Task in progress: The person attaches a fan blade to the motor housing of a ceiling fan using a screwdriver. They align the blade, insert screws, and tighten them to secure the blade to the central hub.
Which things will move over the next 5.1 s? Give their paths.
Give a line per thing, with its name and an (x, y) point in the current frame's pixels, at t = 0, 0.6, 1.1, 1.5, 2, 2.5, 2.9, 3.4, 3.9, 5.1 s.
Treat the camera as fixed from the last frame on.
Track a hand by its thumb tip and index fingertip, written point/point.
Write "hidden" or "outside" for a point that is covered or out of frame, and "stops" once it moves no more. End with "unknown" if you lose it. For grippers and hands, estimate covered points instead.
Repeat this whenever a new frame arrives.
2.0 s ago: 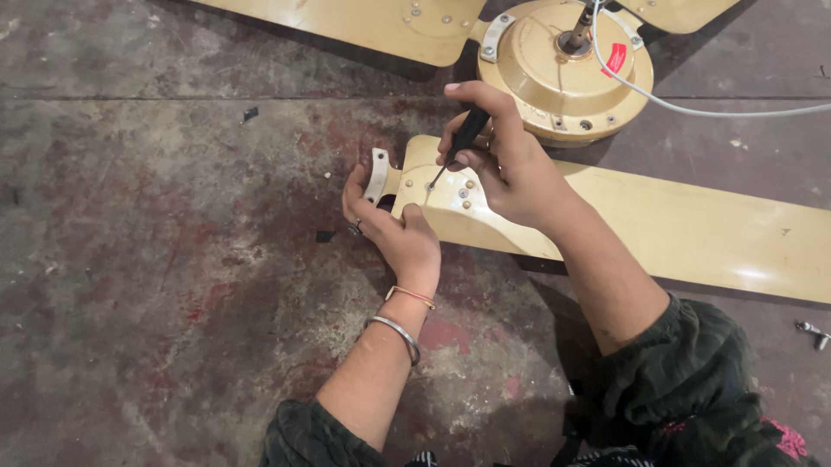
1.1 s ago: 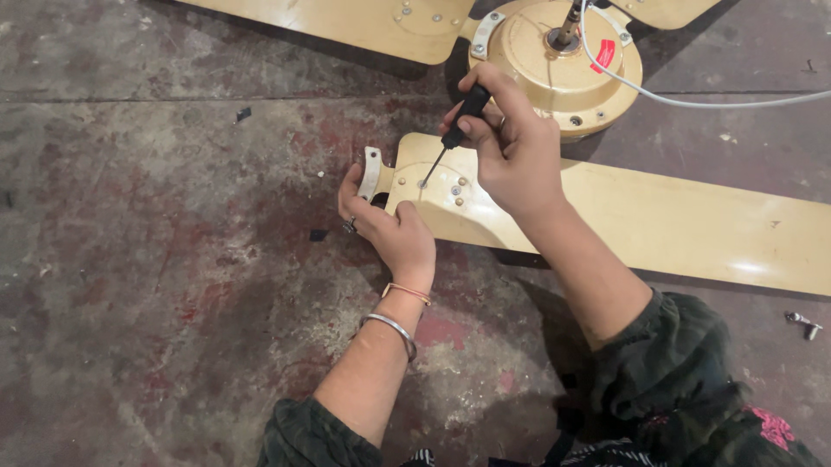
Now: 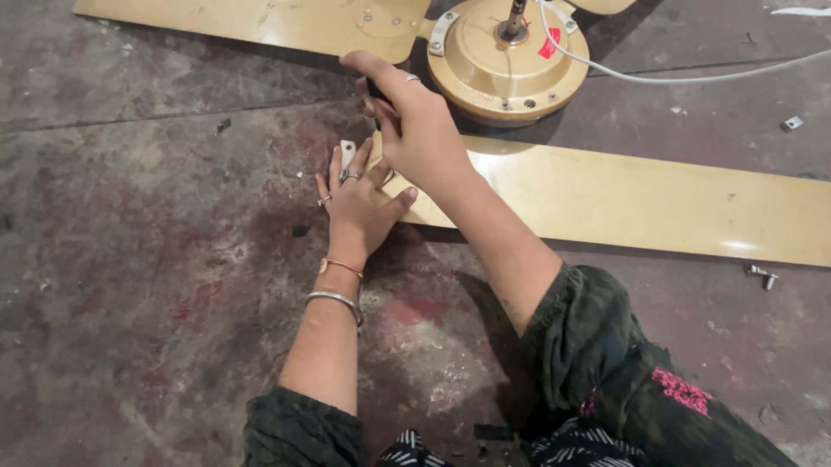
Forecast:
black-handled screwdriver: (380, 110) (371, 121) (372, 121) (383, 130) (394, 103) (442, 102) (482, 66) (538, 212) (551, 211) (725, 206)
single yellow fan blade: (623, 201) (609, 203) (610, 201) (617, 206) (621, 203) (625, 197) (615, 198) (625, 197) (638, 201) (764, 179)
fan motor housing with two blades: (508, 54) (508, 54) (508, 54) (508, 54) (508, 54) (508, 54) (508, 54) (508, 54) (508, 54) (485, 66)
left hand: (415, 194)/(395, 159) (414, 193)/(397, 163) (413, 193)/(394, 163) (414, 194)/(394, 163) (410, 194)/(394, 160) (436, 192)/(409, 154) (446, 229)/(451, 182) (427, 227)/(451, 200) (407, 193)/(420, 177) (352, 53)/(361, 56)
right hand: (383, 107)/(349, 54) (384, 116)/(350, 46) (377, 113)/(346, 72) (388, 116)/(366, 73) (386, 113)/(391, 72) (433, 62)/(462, 33) (461, 66)/(459, 38) (475, 261)/(457, 191) (486, 218)/(462, 174) (623, 238)/(602, 214)

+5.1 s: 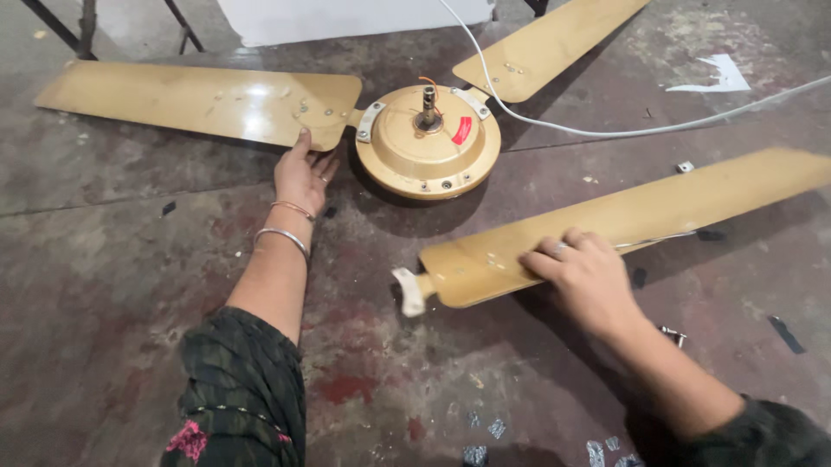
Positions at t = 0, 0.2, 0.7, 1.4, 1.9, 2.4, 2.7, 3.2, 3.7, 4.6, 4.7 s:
black-handled screwdriver: (630, 245) (691, 254) (548, 170) (422, 262) (310, 343) (237, 364) (335, 236) (446, 229) (568, 201) (715, 252) (703, 264)
single yellow fan blade: (636, 218) (675, 209) (699, 194) (699, 194) (699, 194) (699, 194) (699, 194) (699, 194) (699, 194) (644, 152) (635, 148)
fan motor housing with two blades: (427, 137) (427, 138) (437, 136) (413, 176) (207, 376) (112, 461) (251, 289) (324, 241) (296, 238) stops
small metal screw: (669, 332) (669, 332) (669, 332) (669, 332) (669, 332) (669, 332) (669, 332) (669, 332) (669, 332) (669, 332) (706, 278)
small metal screw: (680, 341) (680, 341) (680, 341) (680, 341) (680, 341) (680, 341) (680, 341) (680, 341) (680, 341) (680, 341) (724, 285)
left hand: (304, 132)/(315, 133) (304, 131)/(308, 125) (315, 138)/(324, 137) (292, 184)/(300, 175) (4, 443)/(15, 416) outside (146, 442)/(153, 415) (261, 360)/(292, 337) (488, 281)/(486, 261) (420, 227)/(402, 207) (400, 220)/(384, 204)
right hand: (551, 282)/(528, 260) (608, 284)/(586, 264) (519, 175)/(530, 178) (447, 171)/(471, 199) (270, 391)/(258, 360) (201, 410)/(242, 350) (310, 244)/(317, 259) (400, 216)/(398, 208) (545, 169)/(534, 167) (686, 269)/(706, 256) (682, 289)/(692, 266)

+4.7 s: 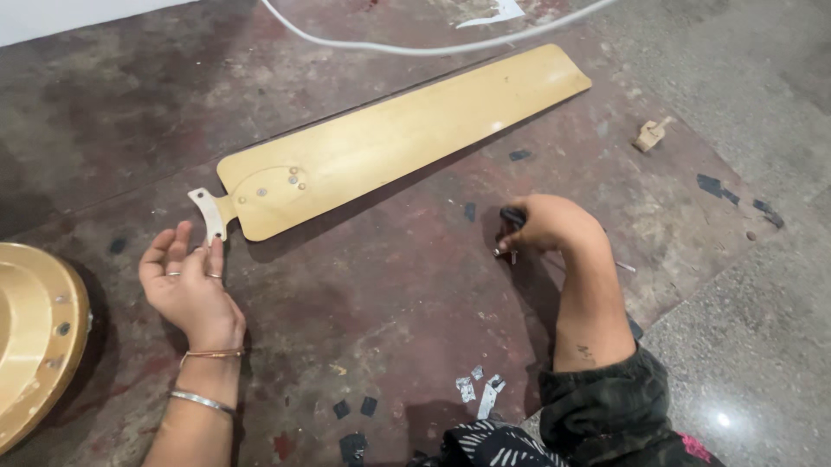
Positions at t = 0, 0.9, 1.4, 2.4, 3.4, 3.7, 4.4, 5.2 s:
black-handled screwdriver: (515, 218) (414, 223) (455, 177) (422, 207) (387, 190) (387, 197) (249, 236) (230, 242)
single yellow fan blade: (413, 134) (326, 190) (179, 324) (243, 265) (217, 211) (215, 202) outside hidden
fan motor housing with two blades: (23, 340) (23, 340) (23, 340) outside outside outside outside outside
small metal screw: (500, 252) (395, 238) hidden hidden (435, 236) stops
small metal screw: (513, 257) hidden hidden hidden hidden hidden (421, 270) (421, 270)
left hand: (200, 250)/(172, 236) (244, 245)/(256, 232) (223, 323)/(233, 307) (156, 307)/(53, 283) (144, 301)/(105, 299) (142, 301)/(105, 294) (147, 304)/(114, 291) (143, 303)/(79, 291)
right hand: (504, 246)/(509, 221) (404, 233)/(402, 209) (405, 196)/(401, 202) (380, 225)/(370, 226) (351, 213)/(346, 215) (358, 215)/(346, 212) (228, 277)/(169, 262) (203, 284)/(139, 269)

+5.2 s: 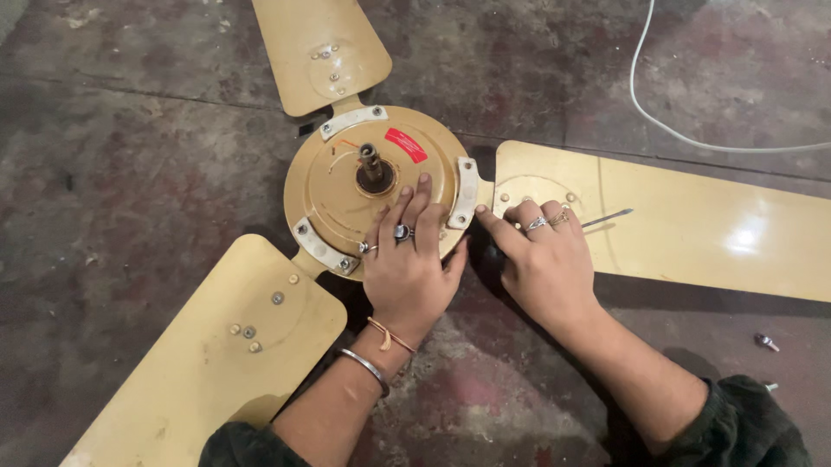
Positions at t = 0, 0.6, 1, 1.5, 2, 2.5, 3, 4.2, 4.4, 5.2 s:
left hand: (461, 237)/(438, 203) (460, 242)/(442, 208) (459, 238)/(441, 209) (460, 242)/(443, 213) (460, 238)/(444, 214) (461, 238)/(445, 215) (460, 242)/(445, 215) (463, 236)/(442, 205) (461, 241)/(442, 207) (458, 246)/(448, 217)
right hand: (512, 249)/(482, 208) (498, 250)/(477, 210) (504, 251)/(477, 211) (495, 248)/(478, 211) stops

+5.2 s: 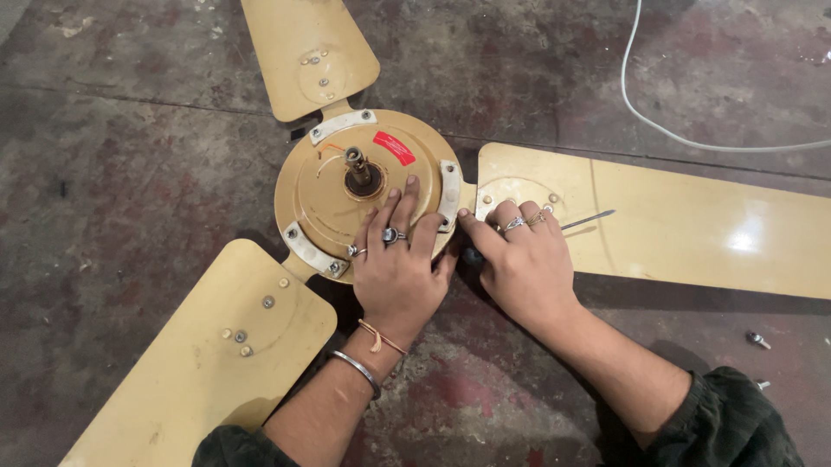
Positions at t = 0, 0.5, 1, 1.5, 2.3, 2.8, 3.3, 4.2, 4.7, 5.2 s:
black-handled screwdriver: (549, 231) (550, 233) (598, 295) (765, 325) (474, 192) (491, 205) (483, 209) (477, 218) (459, 205) (471, 210)
small metal screw: (758, 340) (758, 340) (758, 340) (638, 292) (447, 215) (451, 213) (448, 217) hidden hidden hidden
left hand: (448, 245)/(436, 216) (451, 240)/(444, 214) (454, 230)/(434, 215) (455, 231)/(437, 218) (450, 237)/(431, 219) (452, 230)/(433, 217) stops
right hand: (484, 244)/(463, 212) (482, 250)/(466, 211) (583, 292)/(583, 274) (772, 342)/(761, 302) (465, 205)/(457, 181) (480, 212)/(469, 188) (472, 219)/(457, 195) (472, 228)/(463, 210) (465, 219)/(460, 205) (464, 219)/(470, 204)

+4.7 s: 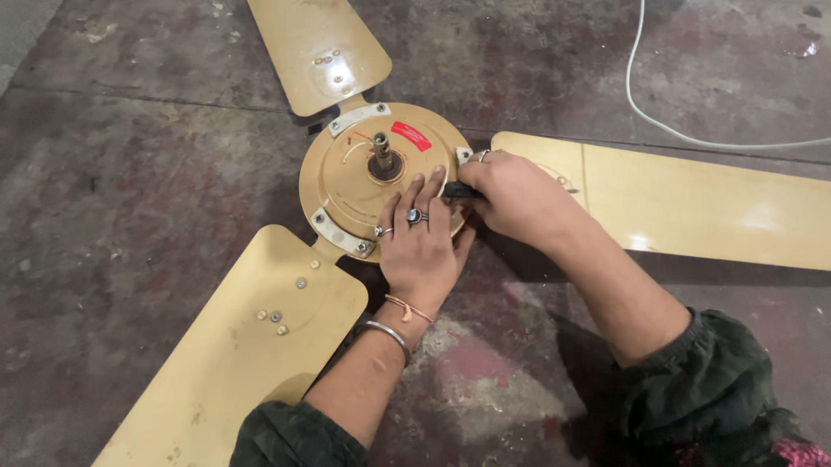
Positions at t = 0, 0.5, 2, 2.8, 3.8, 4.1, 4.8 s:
black-handled screwdriver: (470, 191) (482, 194) (525, 151) (520, 155) (496, 158) (511, 141) (521, 137)
right hand: (476, 203)/(472, 190) (475, 203)/(481, 189) (523, 157)/(542, 102) (513, 154)/(537, 90) (493, 119)/(514, 96) (530, 108)/(530, 74) (517, 103)/(542, 68)

